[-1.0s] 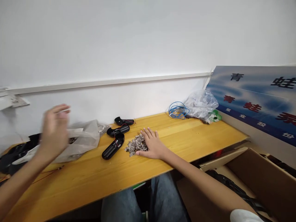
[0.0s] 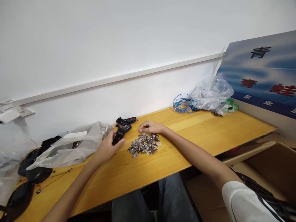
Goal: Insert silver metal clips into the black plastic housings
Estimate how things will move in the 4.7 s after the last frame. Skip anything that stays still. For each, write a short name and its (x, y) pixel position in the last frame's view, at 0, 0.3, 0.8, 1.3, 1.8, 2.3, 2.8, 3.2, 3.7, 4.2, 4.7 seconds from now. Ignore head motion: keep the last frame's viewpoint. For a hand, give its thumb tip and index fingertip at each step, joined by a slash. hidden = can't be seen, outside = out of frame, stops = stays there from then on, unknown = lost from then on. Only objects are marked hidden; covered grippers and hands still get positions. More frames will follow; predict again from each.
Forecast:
black plastic housing: (119, 135) (122, 125) (122, 124) (121, 121) (125, 123) (128, 124) (128, 123) (131, 120) stops
left hand: (124, 139)/(121, 134) (119, 121)/(130, 122) (117, 119)/(128, 119) (121, 121)/(128, 121) (130, 127)/(133, 123) (131, 128)/(133, 126) (132, 128)/(134, 124) (133, 129)/(135, 131) (137, 135)/(135, 130) stops
right hand: (140, 132)/(139, 132) (142, 135)/(139, 135) (139, 138)/(139, 137) (138, 126)/(139, 124) (135, 129)/(136, 128) (134, 132)/(133, 132) (135, 129)/(136, 125) (133, 131)/(137, 130) (134, 129)/(138, 129) (141, 132)/(142, 132) (139, 131)/(141, 132)

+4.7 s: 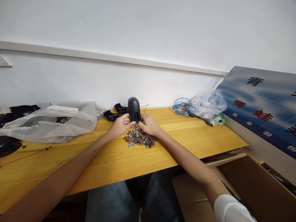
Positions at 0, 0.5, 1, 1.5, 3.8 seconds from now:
black plastic housing: (134, 109) (130, 109) (132, 110) (132, 111) (127, 109)
left hand: (137, 125)/(135, 119) (135, 120)/(131, 117) (136, 122)/(132, 119) (135, 122)/(131, 119) (132, 118)/(129, 118)
right hand: (138, 122)/(140, 123) (152, 112)/(153, 114) (195, 108)/(203, 105) (96, 140)/(92, 124) unknown

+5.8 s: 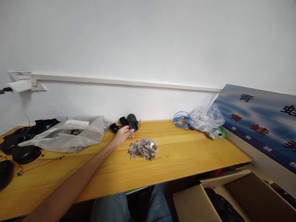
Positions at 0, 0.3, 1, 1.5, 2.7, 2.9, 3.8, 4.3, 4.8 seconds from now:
black plastic housing: (133, 122) (134, 122) (132, 121) (129, 120) (132, 143) (134, 146) (132, 148) (127, 145) (143, 130)
left hand: (136, 130)/(134, 130) (136, 129)/(134, 129) (136, 129)/(134, 129) (132, 128)/(133, 127) (131, 127)/(129, 133) (135, 131)/(130, 137) (134, 132)/(130, 138) unknown

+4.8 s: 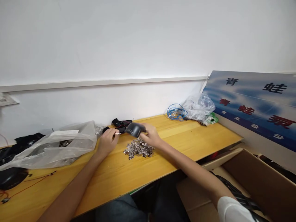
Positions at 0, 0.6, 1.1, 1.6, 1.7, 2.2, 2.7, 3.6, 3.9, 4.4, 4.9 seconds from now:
black plastic housing: (135, 129) (176, 134) (206, 138) stops
left hand: (119, 132)/(118, 135) (118, 131)/(112, 124) (109, 130)/(112, 127) (105, 128)/(108, 128) (104, 127)/(109, 126) (112, 126)/(121, 133) (117, 126)/(116, 126) (127, 136)/(122, 128) (127, 138)/(122, 127) (129, 136)/(124, 128) (129, 136)/(124, 130)

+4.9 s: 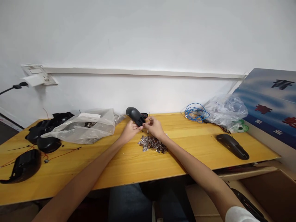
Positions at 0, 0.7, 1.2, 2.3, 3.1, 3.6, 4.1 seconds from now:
left hand: (145, 128)/(140, 121) (143, 125)/(139, 122) (142, 124)/(138, 122) (148, 130)/(144, 128) (147, 126)/(143, 127) (146, 124)/(142, 125) (143, 122)/(143, 120)
right hand: (143, 124)/(145, 122) (143, 122)/(143, 120) (144, 124)/(143, 118) (147, 129)/(147, 128) (147, 132)/(145, 130) (146, 131)/(145, 130) (144, 123)/(145, 123)

